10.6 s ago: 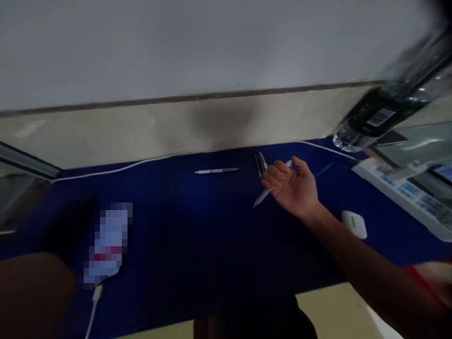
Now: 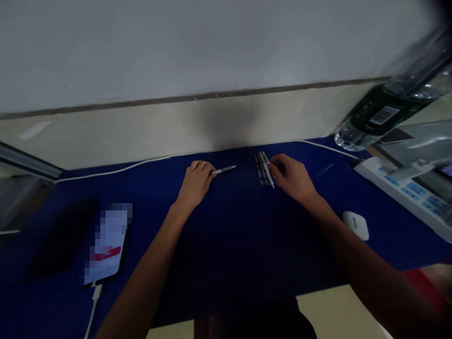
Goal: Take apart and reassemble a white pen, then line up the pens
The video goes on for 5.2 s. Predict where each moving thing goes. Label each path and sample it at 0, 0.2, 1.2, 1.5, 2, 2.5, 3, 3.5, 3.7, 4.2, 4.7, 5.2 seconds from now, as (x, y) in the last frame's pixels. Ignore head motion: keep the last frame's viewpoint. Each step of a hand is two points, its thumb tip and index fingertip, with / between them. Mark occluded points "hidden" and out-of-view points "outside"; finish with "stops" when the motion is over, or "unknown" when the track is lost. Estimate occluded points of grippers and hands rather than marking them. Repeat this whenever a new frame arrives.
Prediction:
white pen (barrel with clip): (213, 173) (220, 179) (228, 185) (228, 188) (230, 194) (234, 194) (236, 195) (233, 196) (233, 196) (223, 193) (208, 188) (215, 194)
grey pen grip section: (228, 169) (238, 178) (247, 184) (247, 187) (242, 193) (247, 193) (246, 194) (248, 193) (246, 194) (247, 187) (252, 182) (238, 198)
thin dark pen refill: hidden hidden hidden hidden hidden hidden hidden hidden hidden (233, 189) (224, 176) (234, 186)
left hand: (216, 173)/(216, 172) (221, 182)/(222, 178) (223, 186)/(225, 179) (224, 186)/(226, 185) (233, 198)/(231, 190) (234, 198)/(235, 192) (235, 199)/(237, 192) (238, 199)/(233, 197) (238, 199)/(232, 197) (231, 192)/(224, 199) (217, 182)/(212, 195) (228, 188)/(213, 202)
right hand: (270, 164)/(270, 164) (253, 181)/(249, 164) (250, 189)/(243, 186) (250, 192)/(244, 188) (247, 196)/(242, 192) (245, 196)/(240, 184) (246, 193)/(239, 180) (244, 199)/(238, 180) (244, 196)/(237, 184) (248, 190)/(244, 186) (252, 183)/(251, 182) (244, 189)/(243, 186)

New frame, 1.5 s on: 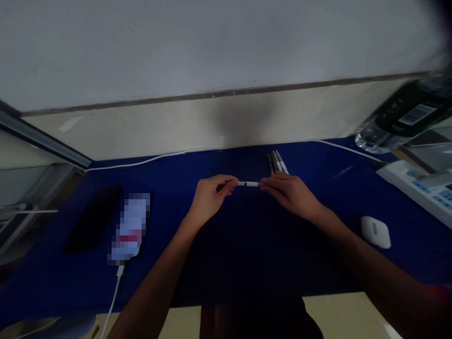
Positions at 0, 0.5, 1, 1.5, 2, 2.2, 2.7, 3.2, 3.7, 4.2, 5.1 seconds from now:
white pen (barrel with clip): (242, 184) (243, 190) (247, 190) (250, 192) (246, 192) (246, 192) (236, 188) (222, 183) (228, 189) (229, 190) (225, 188)
grey pen grip section: (261, 185) (255, 190) (260, 190) (260, 191) (262, 191) (259, 191) (261, 184) (267, 179) (251, 194) stops
thin dark pen refill: hidden hidden hidden hidden hidden hidden (246, 186) (238, 172) (248, 182) (252, 185) (252, 184)
left hand: (238, 182)/(239, 181) (246, 194)/(244, 187) (247, 195)/(247, 189) (247, 195)/(250, 189) (251, 196)/(245, 193) (250, 195)/(245, 193) (244, 189)/(237, 195) (231, 177)/(225, 190) (241, 184)/(226, 197) (242, 187)/(230, 197) (234, 187)/(229, 196)
right hand: (264, 189)/(258, 185) (260, 193)/(255, 189) (258, 193)/(254, 181) (260, 190)/(253, 176) (258, 195)/(252, 177) (258, 192)/(251, 181) (263, 187)/(258, 182) (266, 181)/(265, 179) (258, 186)/(256, 183) (261, 182)/(261, 188) (264, 179)/(265, 193)

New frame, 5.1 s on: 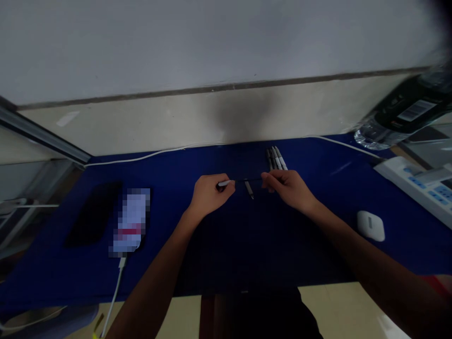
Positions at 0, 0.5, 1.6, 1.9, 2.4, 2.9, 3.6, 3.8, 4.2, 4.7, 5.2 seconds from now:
right hand: (263, 175)/(264, 188) (263, 174)/(265, 188) (262, 176)/(261, 181) (261, 179)/(260, 179) (261, 178)/(260, 180) (263, 175)/(265, 186) (260, 179)/(260, 180) (262, 175)/(264, 188) (262, 175)/(262, 182) stops

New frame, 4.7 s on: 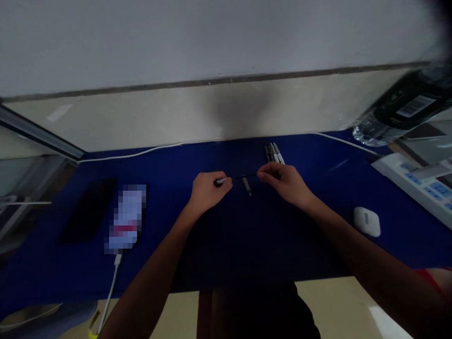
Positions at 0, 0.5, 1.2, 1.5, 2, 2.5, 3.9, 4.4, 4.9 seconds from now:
thin dark pen refill: (244, 176) (245, 177) (247, 177) (244, 177) (243, 176) (246, 175) (244, 175) (239, 170) (238, 168)
right hand: (258, 174)/(258, 177) (258, 174)/(257, 177) (258, 173)/(260, 185) (258, 173)/(258, 181) (258, 176)/(256, 176) (260, 172)/(259, 181) (260, 174)/(258, 174) (250, 190)/(246, 180) (257, 183)/(253, 177)

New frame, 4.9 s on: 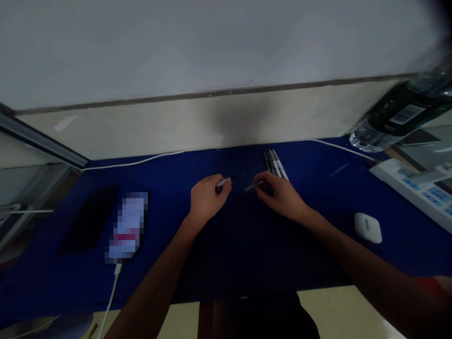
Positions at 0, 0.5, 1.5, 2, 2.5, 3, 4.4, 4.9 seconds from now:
white pen (barrel with clip): (222, 183) (224, 184) (237, 188) (236, 185) (238, 187) (240, 189) stops
grey pen grip section: (253, 186) (260, 174) (255, 185) (251, 185) (252, 187) (253, 189) (251, 191) hidden
left hand: (228, 179)/(223, 189) (231, 182)/(225, 192) (244, 191)/(238, 191) (244, 190)/(236, 188) (245, 191)/(237, 189) (246, 193)/(240, 190) (246, 193)/(240, 190) (246, 193)/(244, 188)
right hand: (258, 190)/(254, 184) (265, 174)/(264, 171) (255, 184)/(253, 187) (253, 188)/(252, 183) (255, 187)/(258, 193) (253, 192)/(254, 190) (252, 194)/(253, 194) (257, 195)/(243, 183)

